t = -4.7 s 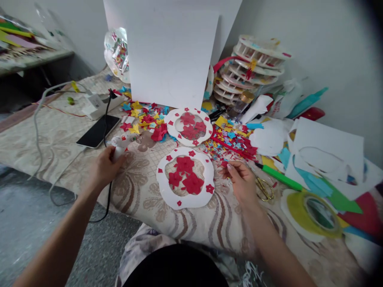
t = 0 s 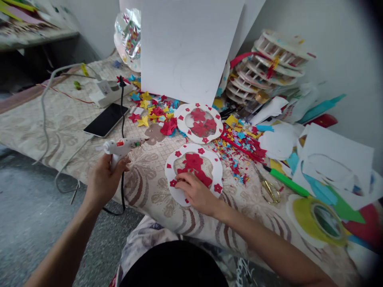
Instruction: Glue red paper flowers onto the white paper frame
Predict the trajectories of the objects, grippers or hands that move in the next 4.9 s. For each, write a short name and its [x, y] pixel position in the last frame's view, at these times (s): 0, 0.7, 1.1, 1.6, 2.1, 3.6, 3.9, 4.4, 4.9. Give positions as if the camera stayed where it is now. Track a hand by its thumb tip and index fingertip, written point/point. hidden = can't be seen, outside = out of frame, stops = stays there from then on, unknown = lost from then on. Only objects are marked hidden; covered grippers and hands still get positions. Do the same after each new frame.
white hot glue gun: [117, 148] [137, 137] stops
left hand: [127, 160]/[123, 159] [143, 147]/[138, 145] [142, 167]/[138, 154] [169, 195]/[176, 181] [166, 197]/[174, 191] [151, 182]/[159, 181] [155, 175]/[162, 175] [155, 174]/[158, 170] [218, 181]/[217, 180]
right hand: [187, 189]/[174, 189] [225, 175]/[218, 170] [244, 170]/[244, 169] [256, 172]/[245, 176] [256, 172]/[245, 177] [231, 170]/[224, 163] [229, 167]/[223, 160] [227, 163]/[222, 160] [237, 174]/[223, 171]

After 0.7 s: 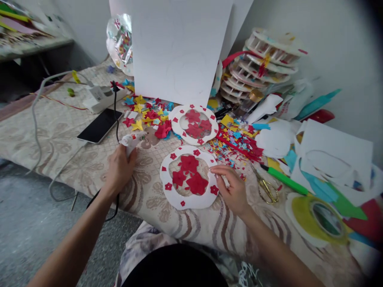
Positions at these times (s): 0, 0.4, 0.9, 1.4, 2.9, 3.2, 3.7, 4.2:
left hand: [137, 152]/[132, 150] [135, 173]/[130, 160] [165, 199]/[171, 186] [161, 202]/[169, 196] [144, 188]/[152, 187] [147, 181]/[156, 180] [148, 179]/[151, 175] [211, 184]/[210, 183]
right hand: [219, 178]/[212, 173] [238, 171]/[239, 170] [251, 173]/[240, 177] [251, 173]/[240, 178] [226, 171]/[219, 165] [224, 169]/[218, 162] [222, 165]/[217, 162] [230, 176]/[216, 174]

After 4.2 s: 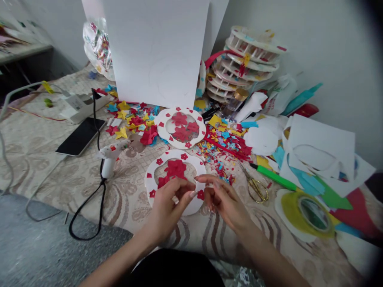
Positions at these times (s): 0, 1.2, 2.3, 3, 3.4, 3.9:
left hand: [193, 193]/[193, 191] [224, 206]/[220, 218] [231, 237]/[222, 236] [240, 248]/[230, 244] stops
right hand: [213, 182]/[199, 181] [245, 210]/[237, 191] [210, 160]/[207, 160] [243, 143]/[240, 142] [236, 138]/[231, 136] [251, 139]/[249, 140]

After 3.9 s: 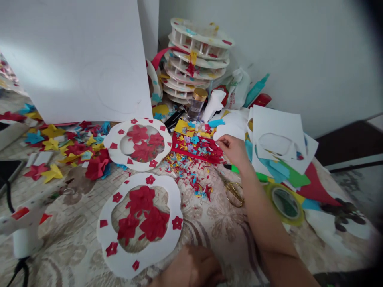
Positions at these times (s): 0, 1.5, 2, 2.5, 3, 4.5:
white hot glue gun: [24, 223] [24, 223] [24, 223] [24, 223] [22, 223] [162, 197]
small red paper flower: hidden [210, 144] [197, 149] [182, 191] [183, 195] [179, 211]
left hand: [225, 282]/[216, 276] [223, 278]/[217, 274] [210, 284]/[209, 283] [51, 282]/[55, 276] [40, 235]/[15, 232] [155, 211]/[155, 199]
right hand: [219, 142]/[217, 143] [211, 145]/[212, 145] [199, 153]/[201, 151] [187, 196]/[188, 195] [186, 198]/[187, 197] [186, 225]/[181, 226]

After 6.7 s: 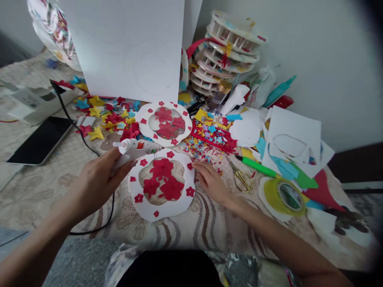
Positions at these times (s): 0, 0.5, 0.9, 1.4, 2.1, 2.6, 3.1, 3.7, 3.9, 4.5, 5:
white hot glue gun: [132, 149] [135, 153] [137, 155] [165, 164] [173, 168] [175, 167] [175, 167] [159, 161] [154, 161] [147, 158] [135, 151]
right hand: [200, 175]/[190, 166] [198, 170]/[190, 164] [196, 167]/[191, 164] [194, 168]/[189, 165] [197, 169]/[190, 165] [198, 169]/[190, 165] [198, 169]/[190, 165] [192, 167]/[188, 167] [193, 166]/[188, 165] [194, 169]/[187, 167] [197, 171]/[188, 169]

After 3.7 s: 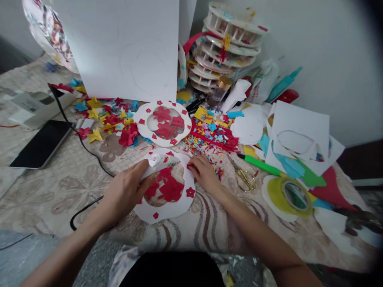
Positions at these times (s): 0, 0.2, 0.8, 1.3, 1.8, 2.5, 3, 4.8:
white hot glue gun: [157, 163] [150, 163] [144, 160] [130, 154] [91, 151] [76, 167] [82, 157] [76, 164]
left hand: [153, 176]/[146, 179] [151, 176]/[143, 178] [146, 175]/[138, 177] [135, 172]/[130, 171] [106, 168]/[104, 166] [92, 178]/[90, 174] [94, 167]/[85, 164] unknown
right hand: [191, 167]/[187, 167] [193, 166]/[188, 166] [193, 169]/[187, 168] [196, 171]/[187, 170] [198, 170]/[189, 166] [202, 170]/[193, 167] [201, 174]/[190, 170] [201, 176]/[190, 166]

